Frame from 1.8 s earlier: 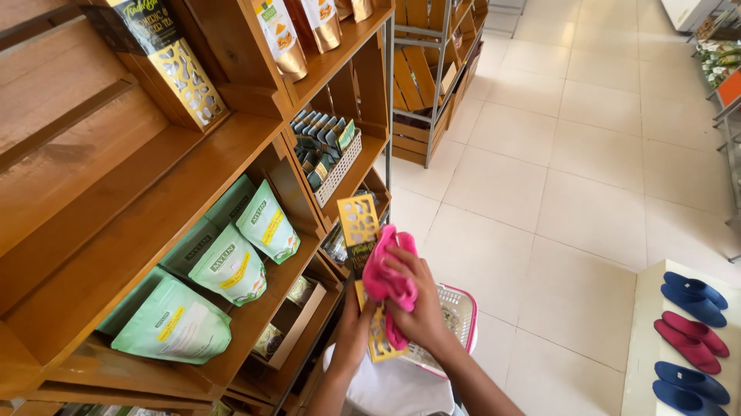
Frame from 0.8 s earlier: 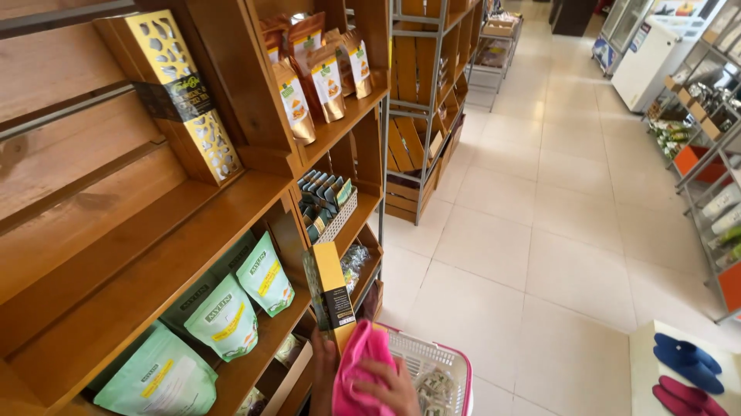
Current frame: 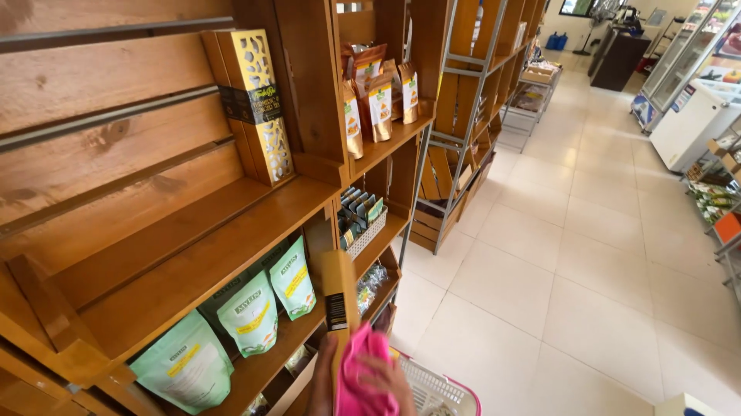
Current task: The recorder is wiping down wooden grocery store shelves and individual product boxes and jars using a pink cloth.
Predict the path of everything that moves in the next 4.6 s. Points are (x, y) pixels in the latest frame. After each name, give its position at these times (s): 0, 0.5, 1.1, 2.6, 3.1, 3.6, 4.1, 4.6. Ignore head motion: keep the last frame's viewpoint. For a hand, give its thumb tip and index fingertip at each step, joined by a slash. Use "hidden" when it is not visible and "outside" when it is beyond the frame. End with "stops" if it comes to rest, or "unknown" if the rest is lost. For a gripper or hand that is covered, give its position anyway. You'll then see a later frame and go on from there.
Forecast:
pink cloth: (365, 374) (370, 385) (374, 358) (311, 177) (401, 240) (413, 368) (466, 350) (378, 290)
tall yellow tea box with black band: (339, 318) (346, 308) (341, 299) (262, 102) hidden hidden hidden (297, 63)
tall yellow tea box with black band: hidden hidden hidden (383, 328) (383, 328) (390, 328) (382, 327) (388, 367)
left hand: (331, 338)/(357, 331) (324, 329)/(362, 326) (332, 322)/(333, 292) (287, 132)/(229, 121) (312, 209)/(285, 198) (402, 343)/(371, 323) (398, 334)/(376, 320) (356, 333)/(364, 330)
right hand: (363, 376)/(359, 357) (371, 384)/(368, 379) (372, 363)/(378, 350) (299, 179)/(283, 155) (397, 248)/(391, 235) (404, 367)/(411, 337) (456, 340)/(454, 330) (378, 318)/(369, 287)

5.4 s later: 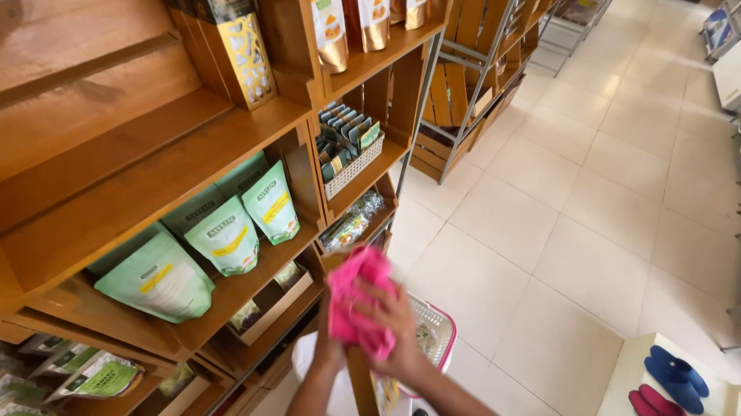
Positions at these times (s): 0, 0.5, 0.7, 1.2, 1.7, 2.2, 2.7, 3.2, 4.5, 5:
pink cloth: (360, 300) (353, 361) (424, 333) (410, 300) (375, 320) (408, 313) (399, 298) (396, 309) (322, 129) (314, 136)
tall yellow tea box with black band: (364, 364) (306, 284) (291, 291) (375, 316) (346, 297) (376, 318) (366, 320) (365, 316) (267, 12) (277, 61)
left hand: (331, 293)/(358, 284) (259, 257)/(286, 242) (232, 264)/(279, 246) (356, 278)/(379, 277) (319, 262)/(341, 267) (369, 288)/(358, 275) (362, 297)/(361, 285) (346, 290)/(356, 267) (293, 18)/outside (288, 68)/(224, 66)
right hand: (356, 336)/(344, 308) (360, 378)/(353, 364) (400, 327)/(395, 319) (397, 306)/(404, 281) (373, 335)/(379, 311) (401, 311)/(404, 293) (391, 304)/(392, 284) (378, 322)/(387, 290) (296, 121)/(293, 108) (294, 132)/(291, 121)

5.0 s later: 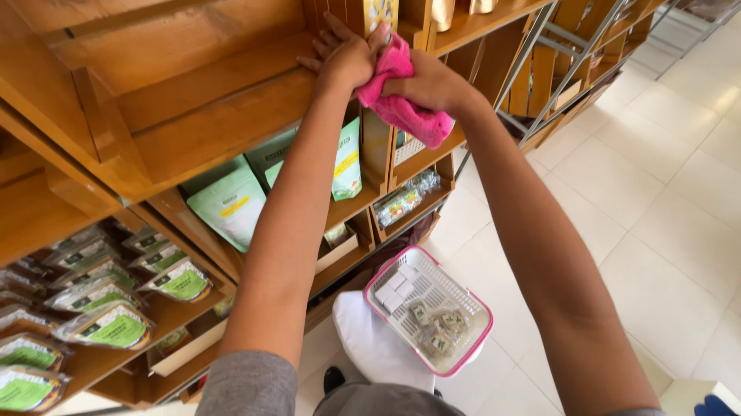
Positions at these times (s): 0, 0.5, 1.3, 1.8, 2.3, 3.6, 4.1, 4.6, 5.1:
pink cloth: (401, 98) (466, 194) (446, 324) (473, 349) (454, 244) (446, 239) (422, 244) (413, 8) (366, 24)
tall yellow tea box with black band: (376, 12) hidden hidden hidden outside stops
white oregano tea box: (383, 294) (383, 294) (383, 294) (404, 304) (419, 239) (382, 209) (357, 179) outside outside
right hand: (383, 90)/(381, 78) (458, 200)/(453, 173) (445, 318)/(443, 316) (472, 340)/(471, 335) (445, 248)/(456, 218) (427, 258)/(455, 210) (413, 245)/(426, 189) (393, 1)/outside (340, 15)/outside

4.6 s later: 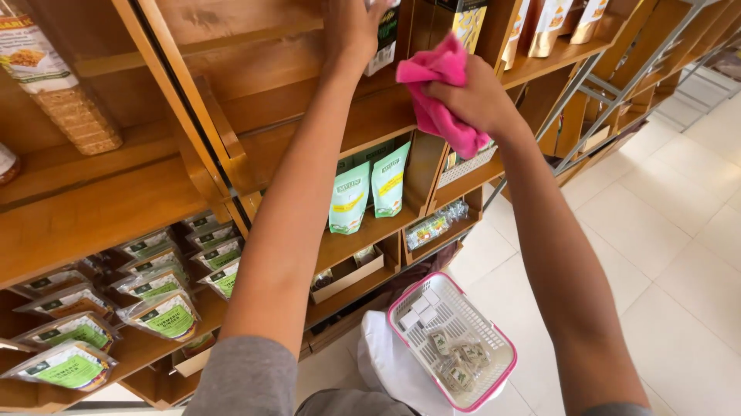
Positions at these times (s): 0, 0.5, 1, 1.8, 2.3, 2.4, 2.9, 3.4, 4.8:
pink cloth: (442, 95) (404, 98) (509, 158) (458, 373) (473, 290) (480, 272) (408, 259) (405, 322) (417, 280)
white oregano tea box: (382, 32) (386, 22) hidden hidden hidden hidden outside stops
white oregano tea box: (404, 325) (404, 325) (404, 325) (413, 327) (439, 308) (436, 258) (419, 250) (401, 242) (385, 241)
left hand: (388, 3)/outside (369, 25)/outside (417, 114)/(412, 93) (418, 335)/(411, 318) (467, 302)/(436, 275) (461, 267)/(433, 235) (395, 249)/(407, 237) (387, 216)/(406, 204) (377, 207)/(425, 197)
right hand: (428, 90)/(424, 70) (385, 93)/(398, 74) (493, 171)/(496, 125) (454, 370)/(455, 358) (469, 305)/(474, 284) (459, 285)/(465, 260) (402, 292)/(402, 255) (407, 362)/(404, 338) (410, 297)/(405, 275)

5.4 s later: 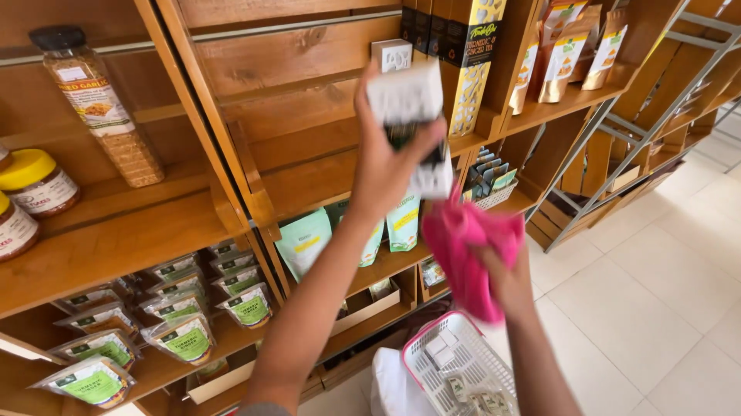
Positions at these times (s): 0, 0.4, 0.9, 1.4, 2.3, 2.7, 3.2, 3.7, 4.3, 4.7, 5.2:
pink cloth: (469, 252) (426, 143) (420, 144) (487, 221) (453, 395) (459, 415) (519, 367) (444, 315) (448, 308) (428, 379) (505, 355)
white oregano tea box: (413, 131) (396, 72) (395, 83) hidden hidden hidden hidden (424, 36) stops
white oregano tea box: (446, 358) (446, 358) (446, 358) (437, 366) (430, 373) (440, 390) (481, 354) (464, 336) (443, 314) (429, 299) (448, 340)
left hand: (440, 129)/(377, 68) (408, 74)/(376, 39) (404, 98)/(368, 67) (431, 186)/(420, 191) (436, 382)/(426, 359) (441, 392)/(429, 372) (496, 363)/(470, 324) (434, 278)/(447, 279) (412, 280)/(446, 292) (409, 273)/(424, 274) (449, 279)/(477, 283)
right hand: (473, 252)/(474, 219) (415, 120)/(408, 105) (404, 124)/(401, 114) (486, 223)/(480, 189) (446, 392)/(447, 361) (453, 413)/(456, 383) (516, 356)/(517, 344) (439, 329)/(445, 303) (438, 314)/(430, 292) (438, 386)/(438, 368) (489, 363)/(500, 317)

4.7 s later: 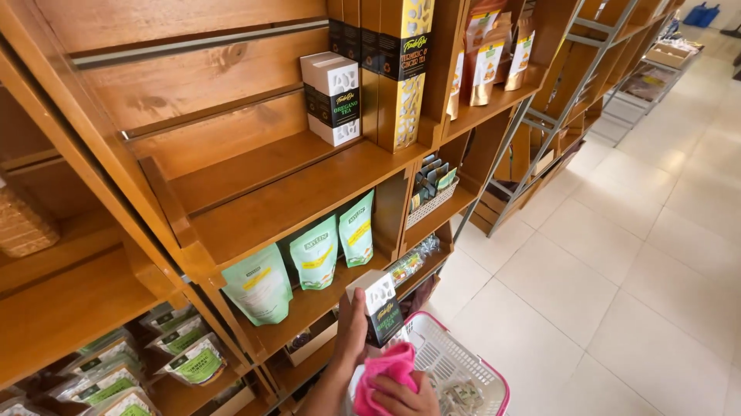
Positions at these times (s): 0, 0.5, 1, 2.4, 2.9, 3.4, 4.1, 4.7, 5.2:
pink cloth: (386, 379) (440, 352) (423, 352) (430, 329) (451, 333) (361, 214) (335, 153) (403, 168) (469, 320)
white oregano tea box: (377, 307) (398, 345) (390, 323) (391, 334) (413, 299) (327, 50) (308, 81) (286, 64) hidden
left hand: (356, 291)/(370, 286) (389, 296)/(413, 292) (377, 307)/(375, 286) (377, 308)/(403, 312) (415, 299)/(395, 255) (354, 54)/(295, 15) (292, 74)/(289, 41) (376, 56)/(368, 36) (437, 289)/(435, 282)
right hand: (395, 383)/(392, 367) (429, 361)/(433, 322) (406, 367)/(401, 344) (417, 335)/(428, 305) (437, 330)/(447, 295) (350, 218)/(347, 165) (311, 147)/(307, 129) (390, 178)/(369, 141) (460, 303)/(457, 289)

